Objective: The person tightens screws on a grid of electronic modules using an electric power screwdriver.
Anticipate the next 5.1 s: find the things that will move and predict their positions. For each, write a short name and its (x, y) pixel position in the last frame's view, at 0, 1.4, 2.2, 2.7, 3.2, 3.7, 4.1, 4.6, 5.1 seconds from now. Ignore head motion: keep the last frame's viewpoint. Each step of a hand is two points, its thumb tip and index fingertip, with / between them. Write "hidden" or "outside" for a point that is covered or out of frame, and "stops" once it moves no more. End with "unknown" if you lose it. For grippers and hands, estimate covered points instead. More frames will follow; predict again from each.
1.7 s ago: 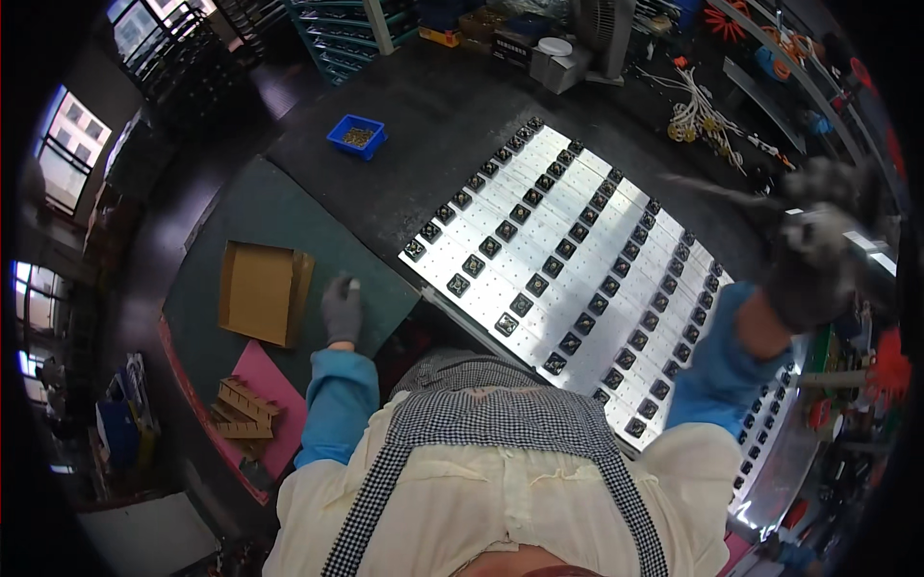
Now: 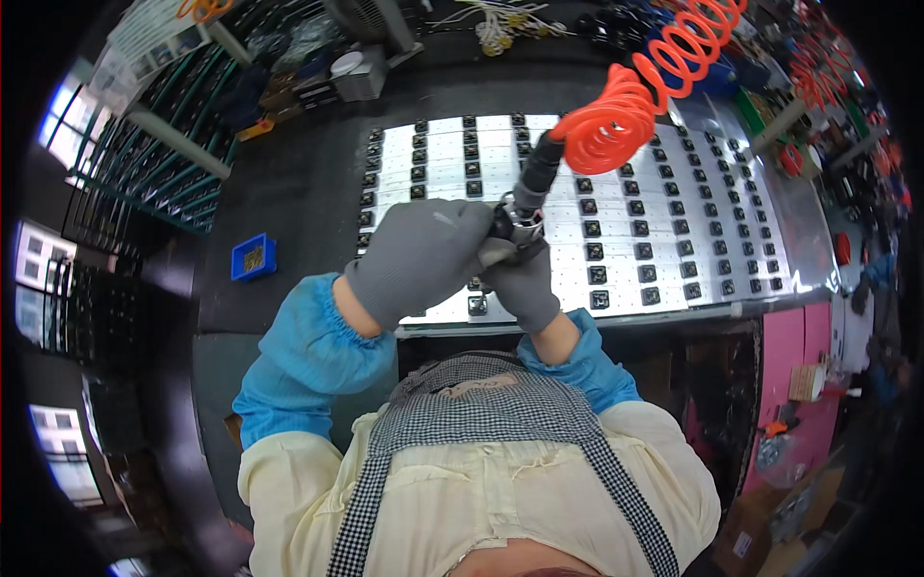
black power screwdriver with orange coiled cord: (523, 216) (467, 156) (381, 85) (379, 72) (385, 73) (377, 77) (380, 75) (374, 73) (362, 74)
left hand: (499, 256)/(481, 225) (304, 274)/(297, 255) (332, 193)/(324, 175) (375, 140)/(376, 123) (382, 143)/(388, 129) stops
right hand: (468, 260)/(474, 224) (448, 157)/(447, 125) (365, 83)/(373, 56) (363, 75)/(374, 53) (368, 77)/(380, 57) (365, 81)/(371, 59) (366, 81)/(375, 60) (360, 79)/(369, 61) (348, 83)/(353, 67)

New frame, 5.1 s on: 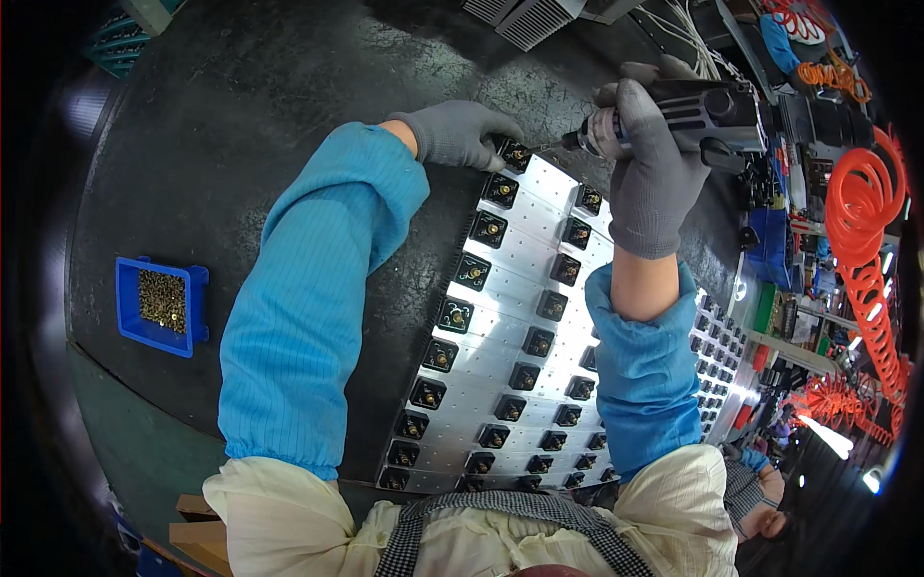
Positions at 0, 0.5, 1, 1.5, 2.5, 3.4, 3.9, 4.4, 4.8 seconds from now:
black power screwdriver with orange coiled cord: (679, 121) (672, 107) (673, 101) (670, 99) (669, 98) (669, 102) (718, 208) (693, 213) (676, 155)
left hand: (497, 170)/(516, 139) (506, 171)/(517, 142) (501, 170)/(513, 141) (500, 171)/(511, 141) (501, 173)/(510, 140) (501, 168)/(509, 137) (483, 204)/(501, 169) stops
right hand: (630, 89)/(659, 62) (619, 86)/(646, 56) (614, 79)/(643, 53) (607, 80)/(636, 54) (603, 80)/(629, 50) (610, 79)/(636, 50) (690, 176)/(717, 134) (654, 182)/(687, 140) (615, 135)/(645, 96)

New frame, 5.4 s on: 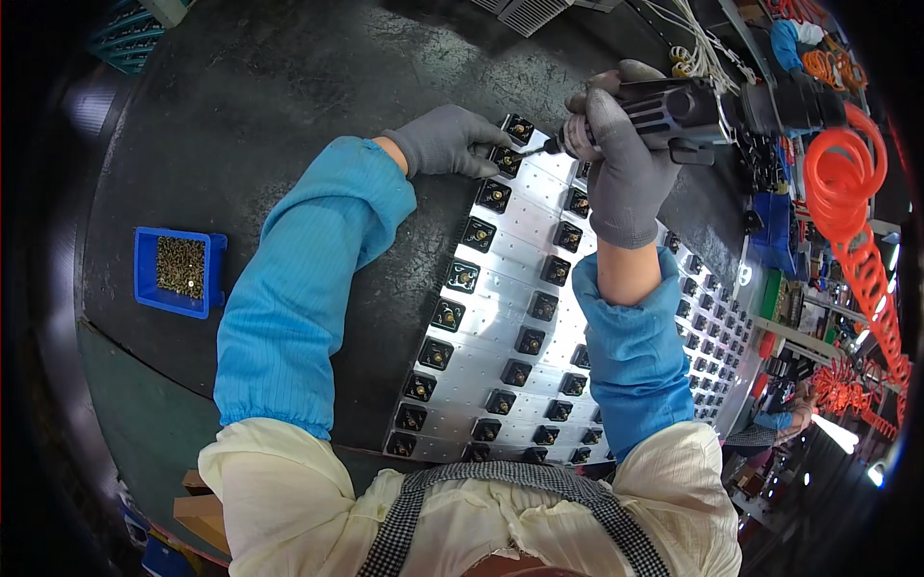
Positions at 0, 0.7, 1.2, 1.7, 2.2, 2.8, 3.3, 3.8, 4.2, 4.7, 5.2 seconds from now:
black power screwdriver with orange coiled cord: (653, 120) (650, 124) (649, 115) (648, 117) (647, 116) (654, 123) (677, 213) (670, 212) (657, 187) (648, 183) (648, 185)
left hand: (492, 175)/(512, 146) (492, 177)/(514, 146) (495, 176)/(511, 143) (493, 176)/(509, 144) (492, 175)/(507, 143) (491, 175)/(506, 144) (476, 209)/(497, 173) stops
right hand: (601, 103)/(626, 67) (605, 105)/(626, 64) (595, 99)/(622, 61) (595, 102)/(620, 63) (596, 103)/(623, 65) (607, 104)/(640, 71) (644, 186)/(687, 143) (606, 193)/(633, 138) (592, 169)/(616, 116) (581, 166)/(609, 110) (579, 165)/(604, 112)

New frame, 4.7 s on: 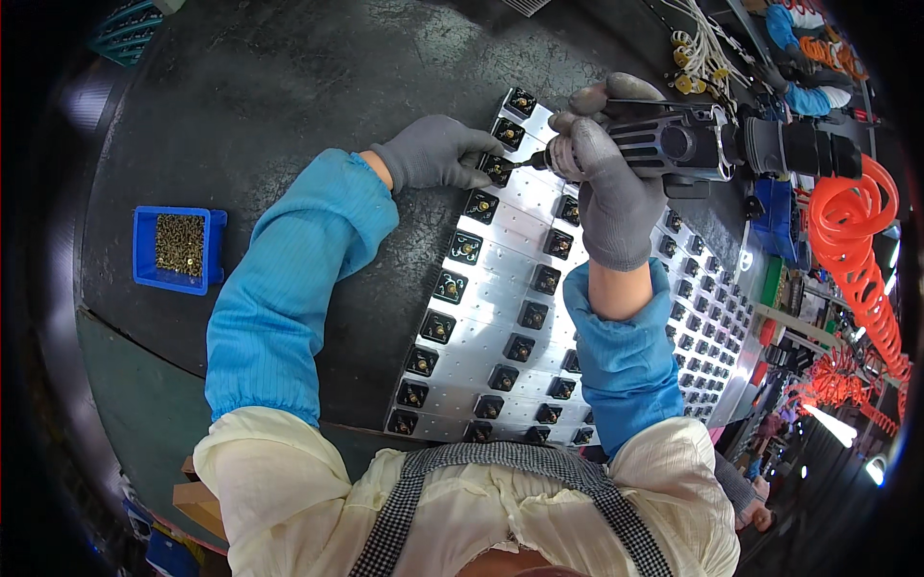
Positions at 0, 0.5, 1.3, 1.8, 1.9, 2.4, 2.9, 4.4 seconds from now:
black power screwdriver with orange coiled cord: (650, 149) (650, 151) (694, 176) (666, 231) (663, 231) (652, 204) (639, 214) (639, 196)
left hand: (483, 186)/(498, 151) (482, 187)/(497, 154) (474, 179)/(489, 145) (462, 217)/(481, 182) stops
right hand: (584, 131)/(610, 79) (581, 131)/(606, 81) (645, 151)/(678, 98) (628, 208)/(671, 158) (622, 206)/(668, 161) (577, 189)/(618, 131) (560, 191)/(600, 137) (560, 182)/(596, 126)

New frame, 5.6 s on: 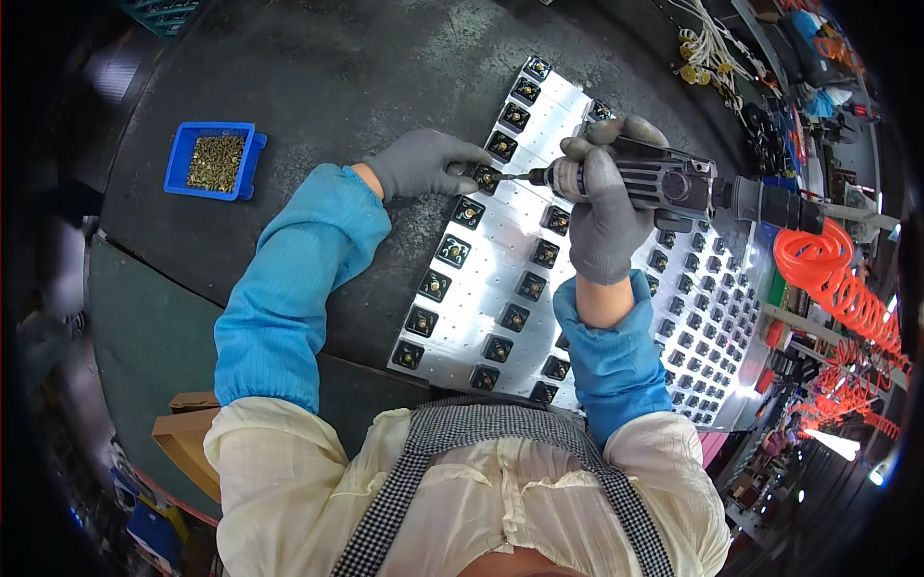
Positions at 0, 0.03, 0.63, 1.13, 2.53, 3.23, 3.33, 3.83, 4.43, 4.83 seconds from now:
black power screwdriver with orange coiled cord: (644, 183) (643, 183) (628, 172) (619, 169) (609, 158) (667, 218) (647, 228) (626, 228) (603, 230) (599, 229)
left hand: (472, 192)/(486, 160) (472, 192)/(487, 160) (472, 196)/(492, 162) (472, 197)/(495, 166) (475, 197)/(491, 165) (455, 192)/(469, 154) (449, 214)/(466, 177) (457, 229)/(475, 194) stops
right hand: (598, 158)/(632, 118) (598, 158)/(632, 119) (572, 151)/(606, 103) (557, 148)/(594, 97) (539, 139)/(576, 98) (612, 193)/(647, 133) (600, 209)/(634, 148) (577, 211)/(613, 156) (524, 209)/(571, 155) (520, 208)/(562, 160)

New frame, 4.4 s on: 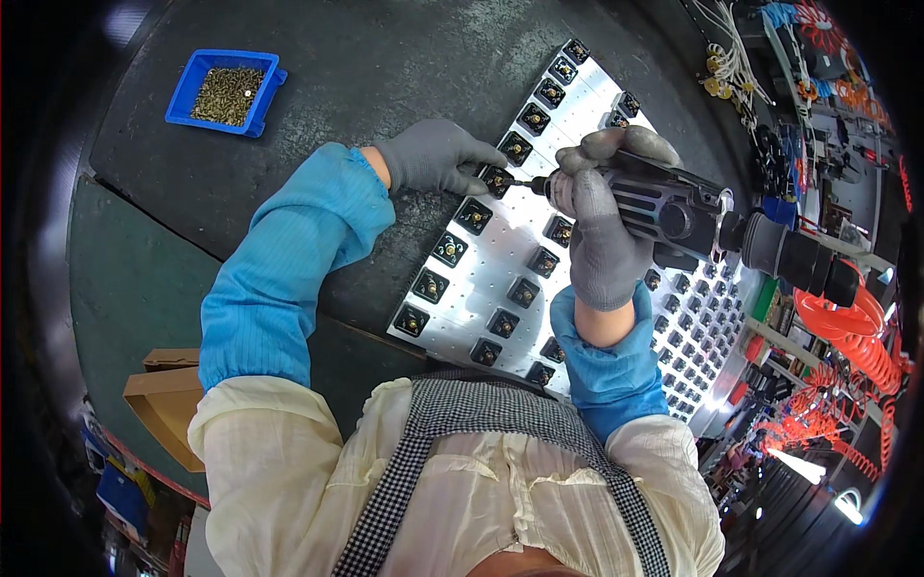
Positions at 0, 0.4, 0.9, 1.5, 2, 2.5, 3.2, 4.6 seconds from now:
black power screwdriver with orange coiled cord: (653, 211) (648, 208) (645, 208) (642, 206) (639, 204) (638, 205) (653, 270) (619, 253)
left hand: (478, 194)/(501, 162) (479, 197)/(501, 167) (477, 198)/(501, 163) (478, 197)/(501, 163) (479, 195)/(500, 163) (480, 195)/(499, 162) (462, 223)/(481, 192) (461, 226)/(483, 195)

